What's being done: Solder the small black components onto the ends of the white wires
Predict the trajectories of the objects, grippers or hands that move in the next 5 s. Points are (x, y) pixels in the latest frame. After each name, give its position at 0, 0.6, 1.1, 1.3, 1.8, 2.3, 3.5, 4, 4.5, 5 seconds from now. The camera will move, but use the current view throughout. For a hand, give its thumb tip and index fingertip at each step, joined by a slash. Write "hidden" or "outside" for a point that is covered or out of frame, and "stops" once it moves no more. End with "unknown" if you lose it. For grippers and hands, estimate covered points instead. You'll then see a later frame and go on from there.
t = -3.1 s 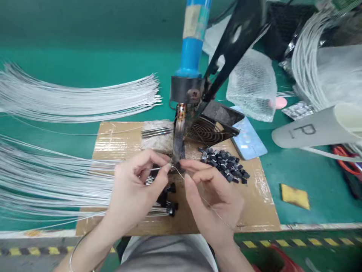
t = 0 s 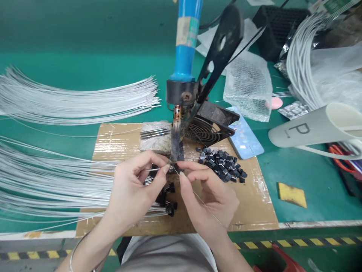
thin solder wire: (200, 199) (200, 199) (200, 199) (200, 199) (200, 198) (200, 200) (239, 186) (237, 185) (235, 186) (233, 186)
left hand: (166, 169)/(168, 174) (166, 170)/(167, 175) (165, 171)/(168, 176) (165, 170)/(168, 175) (166, 171)/(168, 176) (167, 171)/(166, 176) (126, 136)/(128, 136) (129, 112)/(131, 119) (125, 115)/(126, 120) (127, 117)/(127, 117)
right hand: (181, 178)/(182, 188) (181, 177)/(182, 186) (180, 178)/(180, 186) (180, 177)/(180, 185) (180, 178)/(180, 185) (180, 178)/(180, 186) (257, 180)/(224, 176) (246, 177)/(222, 178) (239, 176)/(219, 178) (236, 175)/(218, 177)

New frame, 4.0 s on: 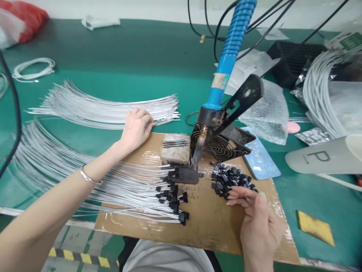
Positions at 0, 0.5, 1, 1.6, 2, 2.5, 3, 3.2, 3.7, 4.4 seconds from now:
thin solder wire: (252, 204) (249, 204) (248, 204) (246, 203) (245, 204) (208, 215) (206, 213) (206, 218) (217, 206) (213, 211)
pair of white wires: hidden hidden (103, 126) (101, 128) (95, 129) (106, 160) (104, 172) (106, 171) (118, 171) (122, 170)
left hand: (153, 122)/(154, 128) (149, 124)/(149, 128) (150, 126)/(150, 126) (145, 118)/(143, 122) (142, 127)/(141, 131) (148, 185)/(141, 196) (153, 195)/(145, 208) (166, 200)/(169, 201) (184, 197)/(178, 205) (185, 194)/(180, 202)
right hand: (262, 196)/(236, 194) (254, 194)/(233, 194) (251, 193)/(232, 193) (247, 191)/(229, 193) (246, 191)/(230, 192) (190, 210)/(187, 218) (181, 200)/(185, 215) (182, 202)/(184, 217) (206, 191)/(196, 199) (192, 194)/(183, 195)

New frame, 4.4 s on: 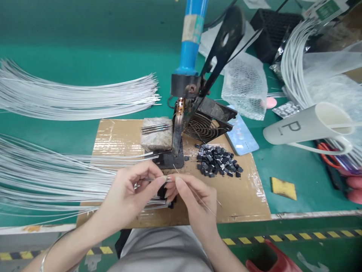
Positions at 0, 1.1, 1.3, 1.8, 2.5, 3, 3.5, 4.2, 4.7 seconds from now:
thin solder wire: (197, 192) (202, 188) (202, 188) (200, 191) (204, 188) (201, 189) (200, 192) (200, 188) (201, 189)
right hand: (176, 180)/(166, 181) (173, 183)/(171, 186) (176, 181)/(170, 184) (175, 182)/(170, 183) (176, 179)/(171, 183) (179, 178)/(172, 177) (173, 180)/(171, 180) (175, 180)/(173, 188) (177, 181)/(173, 185)

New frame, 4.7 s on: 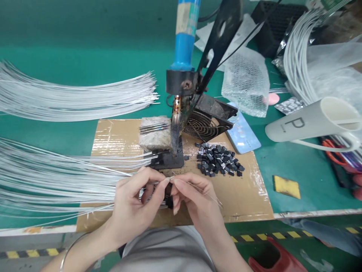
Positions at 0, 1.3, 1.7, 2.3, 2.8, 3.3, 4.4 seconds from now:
thin solder wire: (200, 190) (207, 196) (211, 201) (212, 192) (208, 192) (208, 198) (205, 190)
pair of white wires: (88, 165) (86, 166) (86, 166) (89, 165) (91, 164) (92, 163) (92, 152)
small black component: (186, 158) (186, 158) (194, 164) (178, 176) (174, 179) (176, 174) (173, 158)
left hand: (163, 180)/(167, 190) (161, 179)/(164, 180) (162, 178)/(164, 179) (165, 180)/(165, 185) (167, 182)/(169, 188) (168, 177)/(169, 182) (166, 161)/(165, 165)
right hand: (175, 181)/(172, 186) (189, 161)/(187, 157) (194, 165)/(190, 166) (178, 175)/(177, 175) (175, 178)/(174, 179) (198, 177)/(185, 162) (182, 172)/(189, 181)

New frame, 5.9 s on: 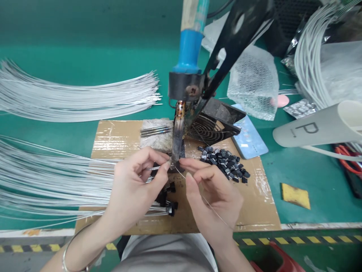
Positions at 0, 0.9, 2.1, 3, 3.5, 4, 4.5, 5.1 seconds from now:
thin solder wire: (206, 201) (205, 201) (204, 202) (204, 205) (202, 208) stops
right hand: (184, 179)/(190, 189) (184, 178)/(188, 189) (184, 178)/(187, 188) (183, 179)/(184, 188) (181, 180)/(183, 189) (182, 179)/(182, 187) stops

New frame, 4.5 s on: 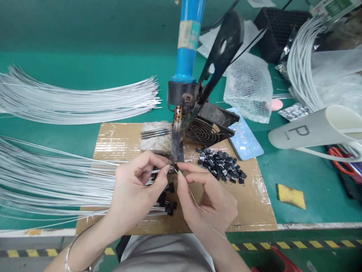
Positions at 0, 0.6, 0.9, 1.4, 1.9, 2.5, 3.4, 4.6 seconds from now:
pair of white wires: (85, 158) (84, 158) (85, 158) (85, 158) (83, 161) (70, 165) hidden hidden
small black component: (173, 168) (174, 168) (173, 168) (173, 168) (168, 169) (159, 162) hidden hidden
pair of white wires: hidden hidden hidden hidden hidden hidden (69, 120) (69, 176)
left hand: (168, 169)/(166, 176) (167, 170)/(166, 177) (168, 169)/(168, 175) (168, 169)/(166, 175) (163, 173)/(160, 178) (135, 174)/(139, 180) (126, 116)/(123, 118) (133, 190)/(133, 196)
right hand: (181, 177)/(179, 184) (182, 177)/(180, 185) (180, 177)/(178, 183) (179, 179)/(179, 185) (248, 174)/(212, 167) (208, 179)/(200, 176) (235, 173)/(220, 176) (172, 195)/(175, 214)

